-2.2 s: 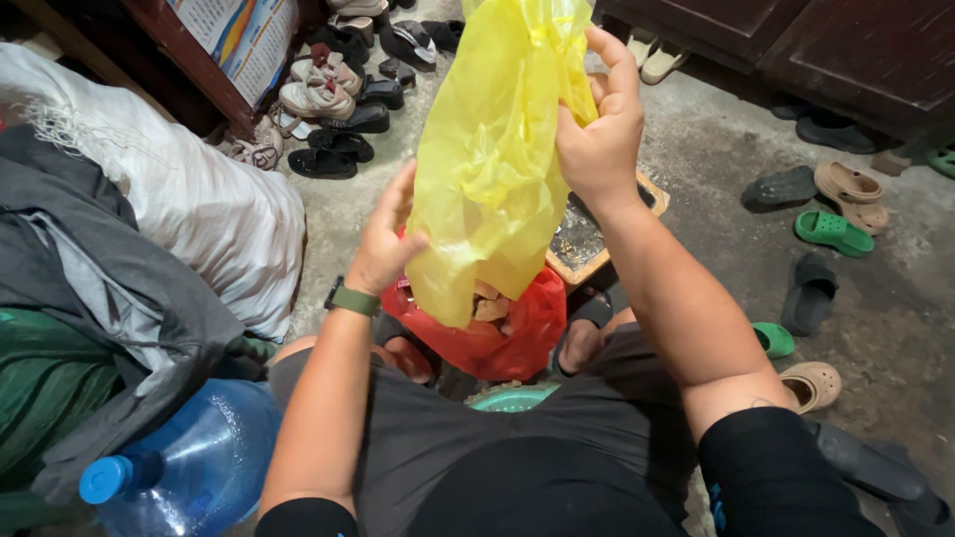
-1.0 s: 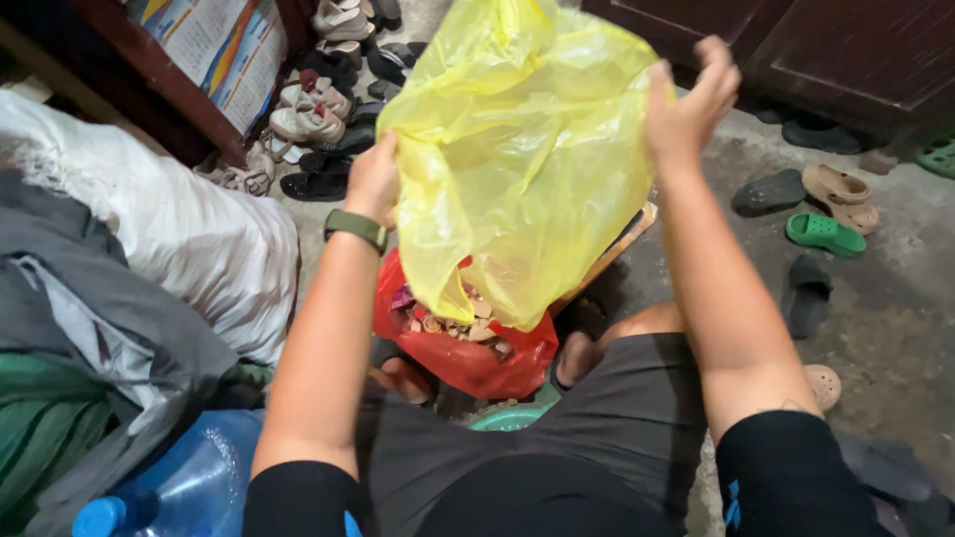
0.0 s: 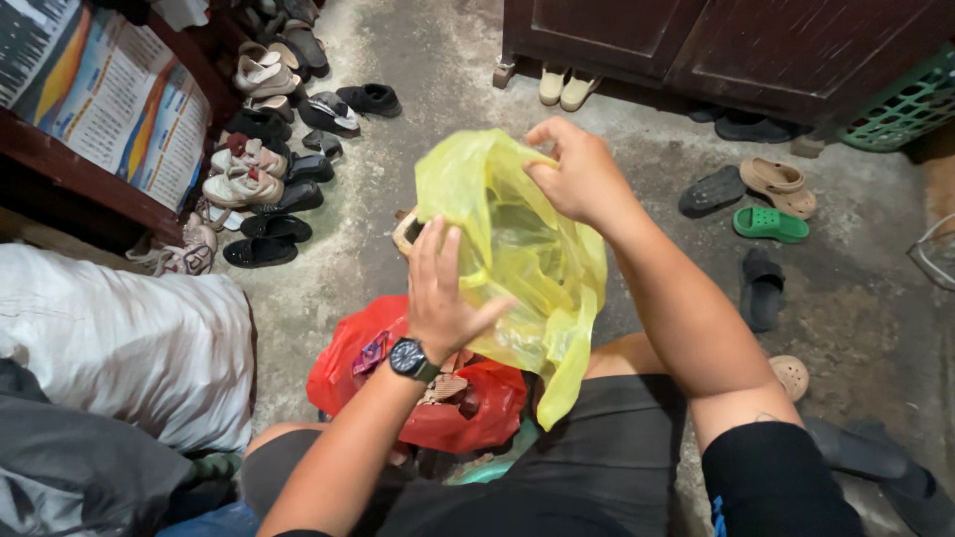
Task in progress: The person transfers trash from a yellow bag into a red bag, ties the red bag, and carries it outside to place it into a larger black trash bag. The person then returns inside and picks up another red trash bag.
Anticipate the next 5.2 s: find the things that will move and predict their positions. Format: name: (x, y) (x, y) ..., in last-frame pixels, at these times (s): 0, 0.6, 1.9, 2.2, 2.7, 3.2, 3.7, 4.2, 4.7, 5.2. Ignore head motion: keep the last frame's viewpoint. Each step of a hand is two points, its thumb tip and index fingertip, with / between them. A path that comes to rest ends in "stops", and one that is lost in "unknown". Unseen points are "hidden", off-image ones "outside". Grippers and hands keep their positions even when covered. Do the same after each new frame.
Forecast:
yellow plastic bag: (515, 254) (512, 245) (494, 262) (492, 258) (507, 248) (497, 267) (499, 251) stops
red plastic trash bag: (425, 385) (425, 385) (425, 385) (425, 385) (425, 385) (425, 385) (425, 385) (423, 375) (369, 330) (386, 329)
left hand: (498, 290)/(455, 228) (499, 275)/(504, 253) (501, 312)/(485, 314) (461, 289)/(459, 272) (445, 212)/(450, 192) (476, 325)/(494, 312) (404, 321)/(385, 271) (309, 343)/(311, 342) (253, 319)/(255, 320) (263, 335)/(257, 332)
right hand: (532, 169)/(538, 149) (553, 167)/(559, 138) (558, 309)/(540, 315) (552, 269)/(526, 247) (557, 309)/(533, 239) (540, 343)/(512, 327) (496, 323)/(485, 291) (472, 346)/(476, 346) (406, 288)/(409, 288) (407, 444)/(402, 445)

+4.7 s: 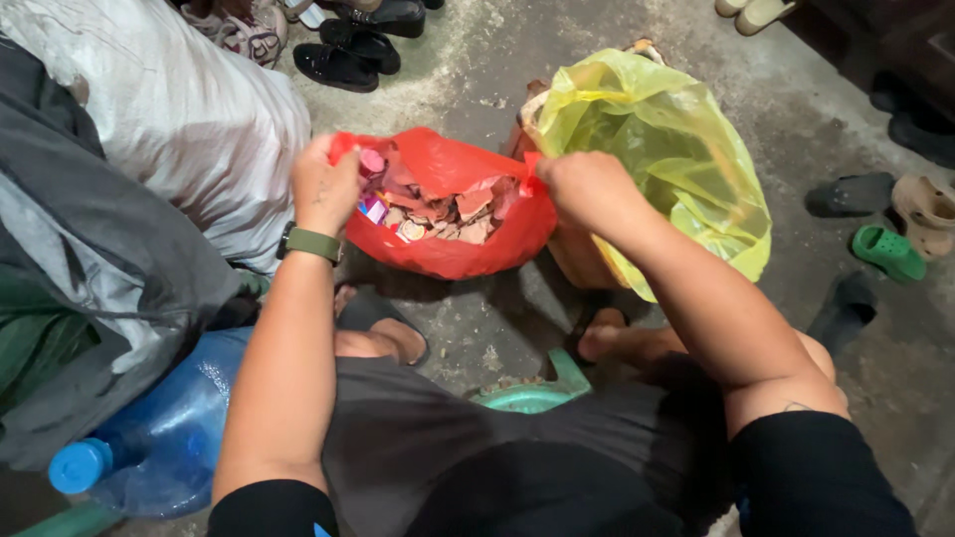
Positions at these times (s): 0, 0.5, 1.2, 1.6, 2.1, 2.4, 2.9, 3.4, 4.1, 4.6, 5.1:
yellow plastic bag: (657, 164) (657, 164) (657, 164) (657, 164) (657, 164) (657, 164) (657, 164) (643, 168) (593, 170) (814, 164) (937, 419)
red plastic trash bag: (445, 204) (451, 205) (453, 209) (458, 211) (455, 209) (443, 208) (399, 193) stops
orange-brown rectangular bin: (612, 186) (612, 186) (612, 186) (612, 186) (612, 186) (612, 186) (612, 186) (622, 173) (599, 155) (893, 161) outside
left hand: (357, 150)/(357, 151) (364, 174)/(355, 166) (357, 194)/(350, 184) (361, 193)/(353, 182) (350, 169)/(326, 148) (388, 129)/(356, 94) (597, 214)/(594, 188) (686, 239)/(699, 220) (769, 234)/(780, 223) outside (943, 505)/outside
right hand: (557, 183)/(557, 183) (456, 335)/(448, 334) (426, 363)/(414, 357) (419, 365)/(423, 364) (420, 305)/(416, 298) (482, 225)/(481, 191) (761, 208)/(816, 194) (705, 211)/(741, 181) (689, 201)/(701, 208) (885, 292)/(887, 292) (897, 504)/(887, 493)

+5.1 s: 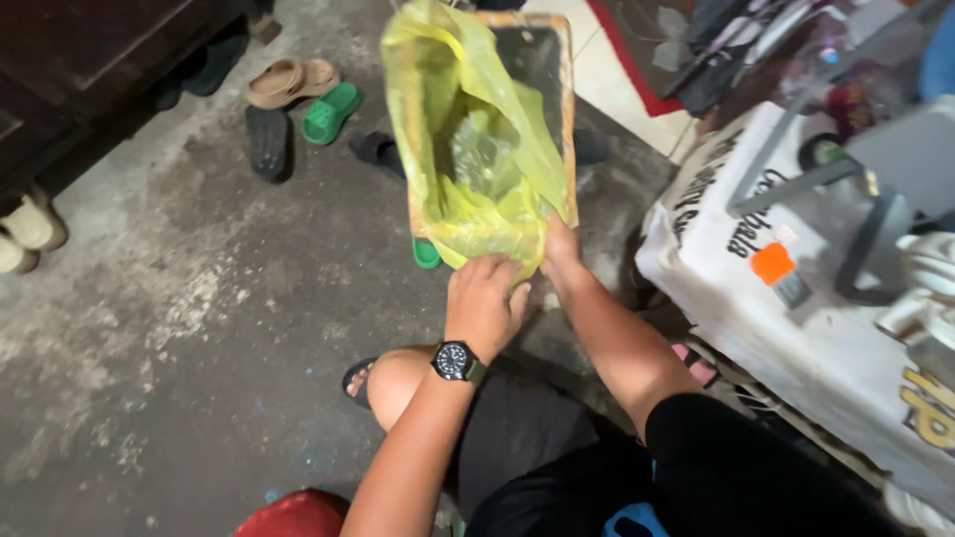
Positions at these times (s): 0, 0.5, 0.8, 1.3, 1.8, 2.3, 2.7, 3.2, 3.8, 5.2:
yellow plastic bag: (475, 149) (597, 168) (624, 188) (620, 195) (620, 195) hidden hidden hidden hidden hidden
red plastic trash bag: (295, 518) (295, 518) (295, 518) (295, 518) (295, 518) outside outside outside outside outside
orange-brown rectangular bin: (492, 142) (583, 192) (598, 228) (558, 269) stops
left hand: (522, 291)/(515, 266) (526, 303)/(519, 289) (519, 305)/(512, 293) (494, 300)/(486, 284) outside outside outside outside outside outside
right hand: (544, 207)/(538, 203) (635, 255)/(609, 237) (611, 297)/(639, 266) (600, 271)/(582, 282) (294, 431)/(274, 411) outside outside outside outside outside

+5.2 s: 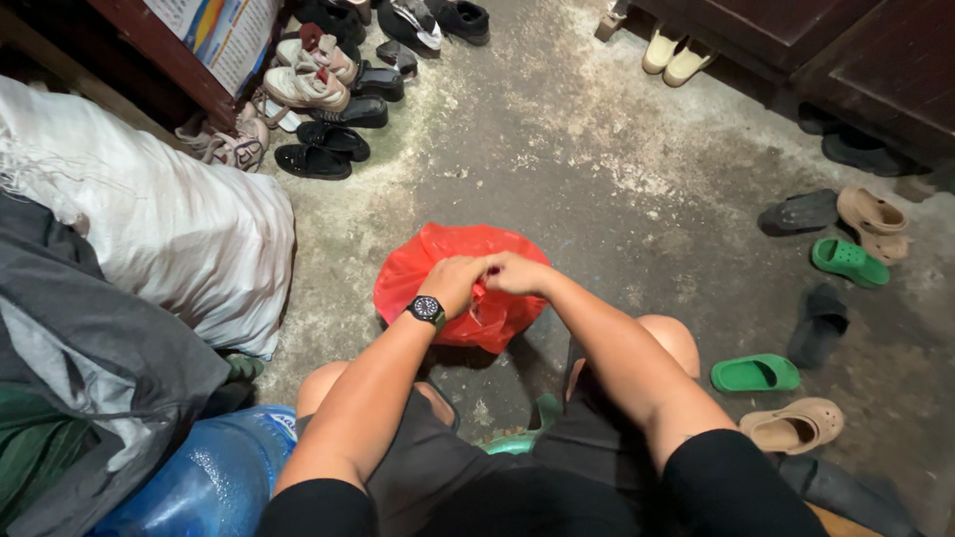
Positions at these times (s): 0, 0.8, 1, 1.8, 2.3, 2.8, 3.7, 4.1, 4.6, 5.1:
red plastic trash bag: (463, 286) (465, 289) (464, 288) (461, 292) (465, 295) (469, 291) (505, 299) (527, 259) (483, 234) (391, 160)
left hand: (478, 285)/(488, 265) (471, 299)/(470, 277) (469, 274)/(475, 262) (473, 293)/(462, 287) (450, 330)/(442, 329) (451, 311)/(441, 316) (499, 211)/(485, 211) (536, 221)/(550, 194) (486, 125)/(495, 101) outside
right hand: (485, 282)/(477, 277) (482, 293)/(477, 277) (485, 272)/(476, 262) (481, 276)/(482, 276) (498, 257)/(498, 256) (507, 231)/(506, 233) (510, 228)/(507, 225) (524, 192)/(521, 185) (488, 159)/(535, 83) outside

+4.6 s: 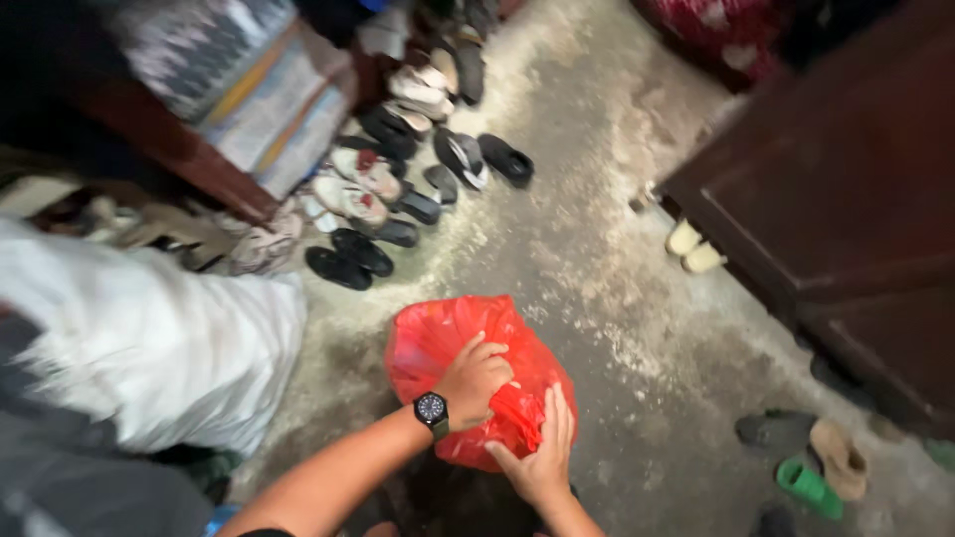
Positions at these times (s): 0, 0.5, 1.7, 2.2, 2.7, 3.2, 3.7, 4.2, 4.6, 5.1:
red plastic trash bag: (477, 380) (264, 435) outside outside hidden hidden hidden hidden hidden hidden
left hand: (497, 402)/(510, 383) (296, 461)/(324, 418) unknown
right hand: (490, 444)/(547, 392) (301, 535)/(317, 407) outside outside unknown

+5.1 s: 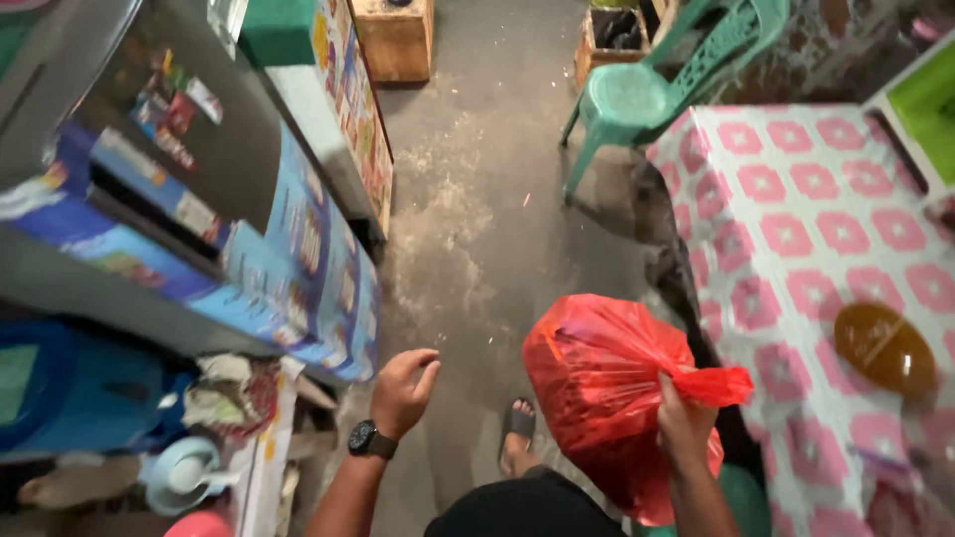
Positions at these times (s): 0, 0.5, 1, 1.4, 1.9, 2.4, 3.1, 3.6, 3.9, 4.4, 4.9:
red plastic trash bag: (619, 400) (580, 190) (530, 60) outside outside outside outside outside outside outside outside
left hand: (435, 366)/(433, 356) (456, 194)/(453, 187) (499, 34)/(488, 8) outside outside outside outside outside outside outside outside
right hand: (664, 376)/(672, 373) (619, 185)/(615, 168) (560, 70)/(565, 69) (529, 2)/outside outside outside outside outside outside outside outside

